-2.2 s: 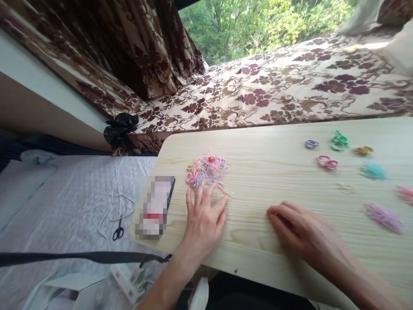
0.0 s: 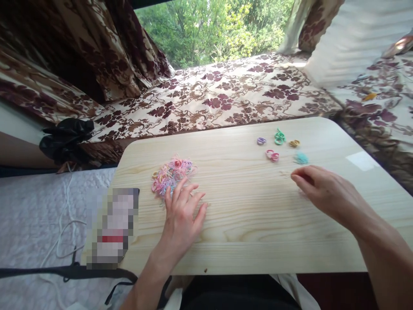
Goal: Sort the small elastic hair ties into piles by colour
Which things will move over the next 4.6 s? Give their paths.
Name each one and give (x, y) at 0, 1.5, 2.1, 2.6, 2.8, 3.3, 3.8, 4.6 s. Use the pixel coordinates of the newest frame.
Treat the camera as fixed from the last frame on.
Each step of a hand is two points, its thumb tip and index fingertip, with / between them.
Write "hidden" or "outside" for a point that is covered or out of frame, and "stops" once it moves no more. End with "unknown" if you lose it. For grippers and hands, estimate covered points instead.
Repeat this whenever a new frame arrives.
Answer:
pale yellow hair tie: hidden (206, 205) (256, 188) (287, 175) (287, 177) (285, 174) hidden hidden
lilac hair tie: hidden hidden hidden hidden hidden hidden (197, 195) (205, 192)
left hand: (202, 202)/(206, 195) (198, 205)/(200, 206) (195, 202)/(201, 200) (199, 202)/(203, 201) (198, 202)/(203, 200) (196, 203)/(200, 200) (179, 198)/(185, 196) (188, 209)/(198, 200)
right hand: (293, 175)/(294, 182) (214, 199)/(216, 207) (259, 185)/(261, 192) (294, 172)/(298, 180) (291, 174)/(292, 173) (290, 171)/(289, 172) (251, 189)/(249, 191) (216, 197)/(211, 200)

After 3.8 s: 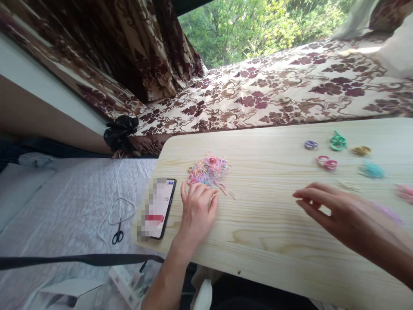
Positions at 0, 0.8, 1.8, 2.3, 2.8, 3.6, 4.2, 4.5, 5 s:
lilac hair tie: (232, 195) (241, 193) stops
pink hair tie: (224, 191) (224, 191) (236, 204) (240, 207) (243, 212) (267, 214) (412, 219) outside hidden
left hand: (215, 195)/(220, 194) (223, 207)/(233, 200) (229, 200)/(232, 199) (226, 200)/(230, 202) (240, 209)/(241, 215) (244, 205)/(247, 212) (255, 205)/(260, 204) (256, 207)/(261, 205) (250, 204)/(255, 203)
right hand: (300, 198)/(295, 201) (253, 201)/(246, 203) (244, 206)/(245, 211) (254, 205)/(249, 206) (261, 212)/(255, 209) (274, 214)/(267, 222) outside outside outside

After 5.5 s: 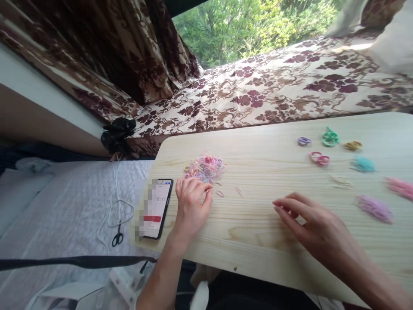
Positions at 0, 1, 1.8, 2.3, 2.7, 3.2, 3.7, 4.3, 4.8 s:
lilac hair tie: (239, 191) (244, 193) (390, 215) hidden hidden hidden hidden hidden hidden
pink hair tie: (219, 194) (219, 194) (219, 194) (219, 194) (219, 194) (219, 194) (230, 198) (259, 210) (287, 215)
left hand: (209, 188)/(213, 190) (215, 194)/(219, 195) (228, 196)/(231, 197) (224, 196)/(227, 195) (211, 192)/(216, 191) (216, 191)/(220, 191) (226, 197)/(229, 202) (251, 209)/(253, 216) (242, 202)/(248, 206)
right hand: (279, 205)/(274, 208) (248, 189)/(250, 199) (398, 215)/(394, 219) (408, 215)/(401, 215) (307, 209)/(306, 214) (281, 214)/(279, 221) (279, 214)/(274, 221) (270, 214)/(262, 212) (290, 213)/(285, 223)

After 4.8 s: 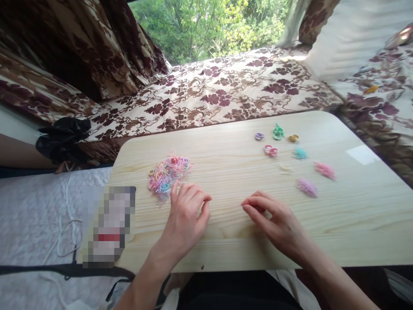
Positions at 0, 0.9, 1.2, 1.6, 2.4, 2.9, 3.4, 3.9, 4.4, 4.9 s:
turquoise hair tie: hidden hidden hidden hidden hidden hidden (188, 210) (188, 210) (197, 210) (206, 207)
left hand: (205, 200)/(212, 203) (202, 199)/(209, 198) (197, 200)/(206, 198) (164, 205)/(173, 195) (185, 201)/(183, 187) (177, 207)/(178, 194) (189, 211)/(192, 203) (191, 206)/(196, 208) (196, 204)/(200, 209) (207, 206)/(210, 210)
right hand: (245, 203)/(243, 212) (330, 188)/(324, 186) (272, 197)/(267, 191) (226, 204)/(226, 202) (228, 205)/(227, 201) (227, 201)/(226, 202) (228, 200)/(227, 201) (229, 200)/(227, 202) (228, 203)/(224, 204) (224, 206)/(218, 205)

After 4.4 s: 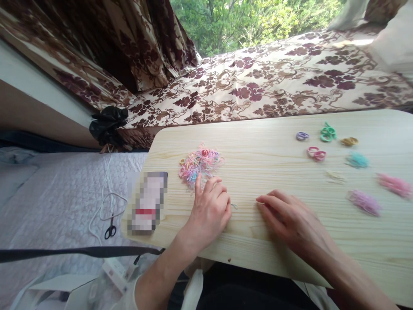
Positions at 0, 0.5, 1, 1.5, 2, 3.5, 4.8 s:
turquoise hair tie: (233, 205) (246, 203) (275, 198) (376, 163) (375, 160) hidden hidden
left hand: (226, 198)/(229, 204) (239, 202)/(242, 208) (237, 195)/(241, 198) (237, 194)/(242, 192) (234, 195)/(239, 193) (218, 193)/(225, 186) (230, 195)/(233, 202)
right hand: (263, 203)/(257, 204) (258, 206)/(250, 203) (277, 198)/(271, 203) (378, 164)/(371, 166) (377, 160)/(370, 162) (268, 198)/(262, 200) (268, 200)/(261, 202)

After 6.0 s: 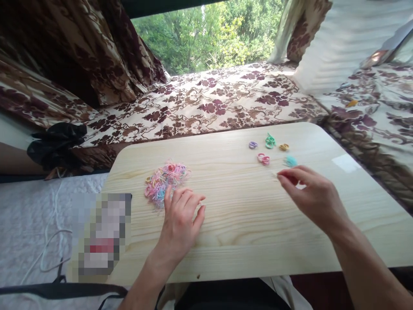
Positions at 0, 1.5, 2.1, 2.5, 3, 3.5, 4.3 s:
light purple hair tie: hidden (201, 205) (204, 210) (213, 212) (228, 212) (286, 198) (308, 191)
left hand: (200, 203)/(206, 201) (196, 201)/(200, 202) (199, 207)/(202, 213) (207, 212)/(211, 219) (206, 209)/(211, 212) (202, 207)/(209, 205) (205, 208)/(211, 205)
right hand: (280, 174)/(277, 177) (233, 210)/(230, 214) (228, 213)/(222, 215) (226, 213)/(219, 212) (234, 210)/(229, 217) (291, 200)/(287, 200) (312, 192)/(309, 193)

